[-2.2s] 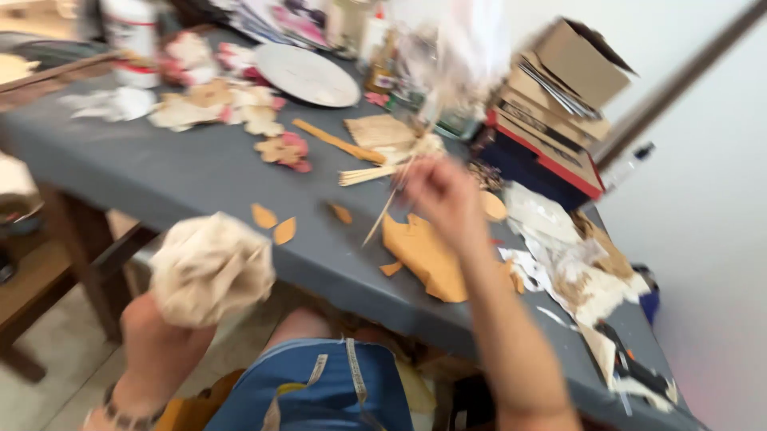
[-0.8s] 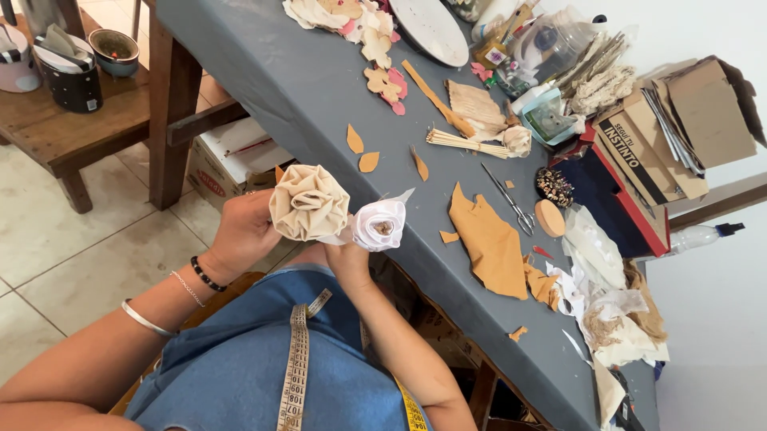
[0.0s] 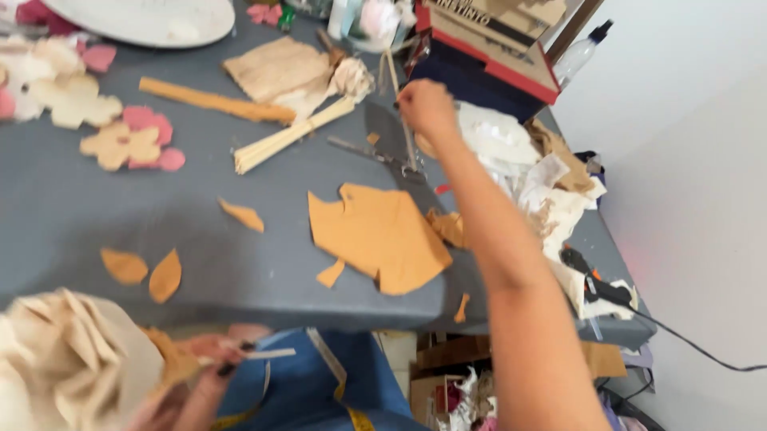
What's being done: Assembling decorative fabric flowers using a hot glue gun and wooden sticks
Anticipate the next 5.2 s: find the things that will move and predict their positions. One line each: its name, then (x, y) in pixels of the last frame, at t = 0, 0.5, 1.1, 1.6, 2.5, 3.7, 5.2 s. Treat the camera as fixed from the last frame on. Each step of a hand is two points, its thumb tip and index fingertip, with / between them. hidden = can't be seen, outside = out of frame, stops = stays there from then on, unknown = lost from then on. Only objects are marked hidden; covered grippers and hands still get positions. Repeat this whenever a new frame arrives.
cream fabric rose on a stick: (41, 358) (129, 318) (231, 227) (311, 182) (307, 203) (298, 210) (298, 210)
white fabric flower on a stick: (381, 26) (380, 64) (378, 125) stops
orange fabric leaf: (243, 215) (243, 215) (243, 215) (243, 215) (253, 240) (332, 331) (354, 347)
right hand: (408, 103)/(399, 101) (402, 105)/(404, 107) (321, 351)/(310, 336) (330, 356)/(321, 349) (324, 345)/(309, 344) (340, 346)/(339, 335) (364, 341)/(356, 338)

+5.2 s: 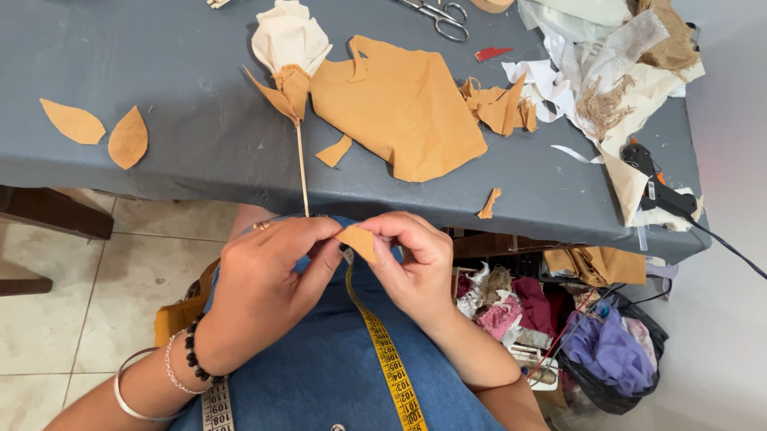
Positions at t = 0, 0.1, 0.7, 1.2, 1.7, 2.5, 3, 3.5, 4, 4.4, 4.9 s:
orange fabric leaf: (357, 241) (349, 230) (355, 229) (390, 244) (535, 242) (681, 177) (694, 156) (734, 185) (734, 189) (734, 193) (727, 195)
black hot glue gun: (654, 183) (654, 183) (654, 183) (654, 183) (663, 182) (680, 183) outside (719, 276) (722, 271) (716, 269) (706, 272)
left hand: (340, 238)/(338, 236) (336, 239)/(332, 237) (348, 252)/(329, 276) (374, 262)/(363, 282) (512, 261)/(496, 282) (646, 182)/(636, 185) (662, 168)/(658, 171) (701, 199)/(688, 211) (702, 203)/(688, 217) (695, 202)/(684, 214) (694, 196)/(684, 210)
right hand: (369, 235)/(361, 231) (361, 239)/(356, 229) (367, 248)/(366, 249) (395, 254)/(393, 255) (718, 208)/(705, 184) (686, 215)/(695, 172) outside (714, 279)/(698, 280) (718, 273)/(705, 273) (709, 272)/(699, 269) (696, 276)/(689, 275)

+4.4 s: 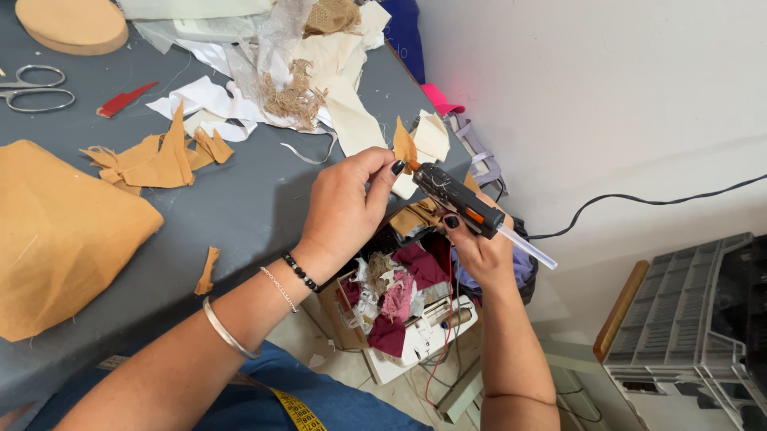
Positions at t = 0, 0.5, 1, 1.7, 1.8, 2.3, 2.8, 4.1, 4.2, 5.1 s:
orange fabric leaf: (404, 144) (400, 149) (223, 255) (74, 417) outside outside outside outside outside outside
black hot glue gun: (457, 201) (452, 207) (402, 121) (405, 136) stops
left hand: (392, 163)/(394, 176) (387, 159)/(391, 173) (194, 292)/(211, 309) outside outside outside outside outside outside outside
right hand: (447, 211)/(445, 209) (443, 219)/(444, 217) (430, 143)/(410, 112) (108, 406)/(115, 405) (90, 417)/(98, 416) (7, 347)/(40, 360) outside outside outside outside

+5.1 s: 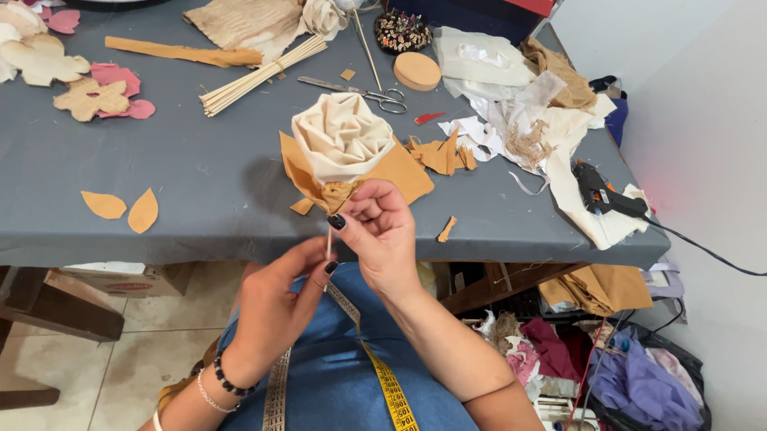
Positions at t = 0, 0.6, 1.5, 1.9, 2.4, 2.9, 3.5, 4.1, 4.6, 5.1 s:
cream fabric rose on a stick: (340, 146) (343, 167) (332, 171) (335, 182) (341, 195) (330, 196) (350, 202) (353, 186) (346, 188) (350, 178)
orange fabric leaf: (340, 194) (342, 218) (334, 222) (338, 232) (348, 237) (356, 240) (353, 238) stops
left hand: (327, 265)/(333, 242) (325, 255)/(328, 248) (319, 254)/(324, 247) (322, 258)/(328, 250) (320, 257)/(327, 251) (324, 263)/(328, 259) (327, 262)/(332, 259) (325, 262)/(328, 250) (322, 263)/(330, 254) (319, 263)/(320, 244)
right hand: (337, 220)/(357, 198) (345, 237)/(366, 210) (366, 235)/(370, 202) (360, 231)/(364, 221) (348, 252)/(348, 227) (345, 250)/(342, 230) (341, 256)/(344, 230) (346, 246)/(340, 233) (342, 246)/(336, 221) (341, 247)/(338, 236)

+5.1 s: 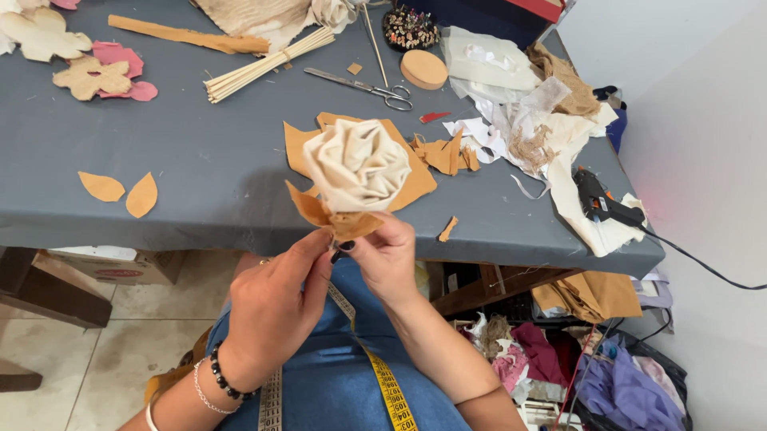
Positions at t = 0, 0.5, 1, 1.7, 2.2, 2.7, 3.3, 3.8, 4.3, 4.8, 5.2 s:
cream fabric rose on a stick: (356, 171) (346, 173) (354, 193) (340, 179) (318, 204) (336, 212) (338, 210) (339, 205) (267, 153) (283, 157) (286, 162)
orange fabric leaf: (356, 225) (359, 223) (349, 226) (335, 229) (343, 247) hidden hidden (346, 251) (306, 203) stops
left hand: (321, 254)/(324, 235) (321, 251)/(322, 235) (321, 253)/(323, 242) (316, 253)/(316, 239) (311, 258)/(318, 256) (313, 258)/(315, 267) (310, 257)/(314, 265) (310, 260)/(312, 261) (295, 234)/(291, 232) (294, 235)/(296, 235) (295, 236)/(289, 234)
right hand: (345, 240)/(341, 228) (343, 238)/(340, 215) (337, 241)/(340, 209) (341, 235)/(343, 227) (337, 251)/(336, 230) (338, 253)/(335, 231) (343, 245)/(344, 229) (337, 256)/(339, 234) (308, 290)/(302, 257) (300, 294)/(287, 290) (291, 297)/(284, 276)

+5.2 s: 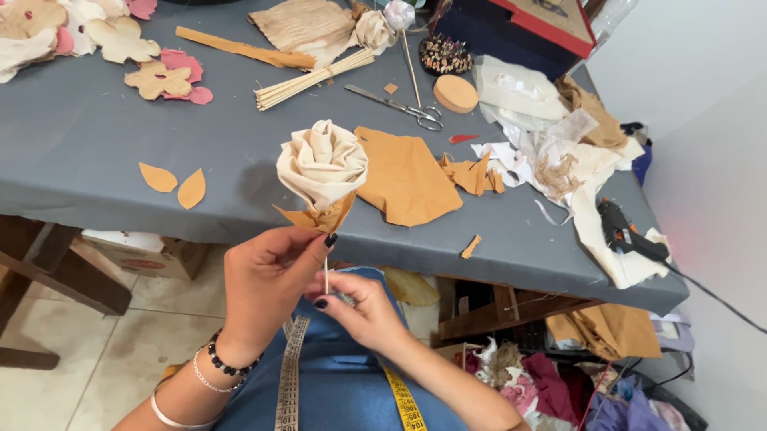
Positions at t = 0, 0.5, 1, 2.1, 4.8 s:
cream fabric rose on a stick: (322, 171) (331, 188) (333, 192) (324, 154) hidden
orange fabric leaf: (339, 213) (345, 232) (347, 238) (334, 175) hidden
left hand: (325, 241)/(319, 240) (326, 248)/(317, 248) (331, 260)/(321, 247) (314, 258)/(315, 243) (373, 300)/(393, 282)
right hand: (313, 301)/(308, 280) (313, 296)/(307, 287) (313, 294)/(308, 285) (348, 273)/(332, 270) (609, 387)/(609, 385)

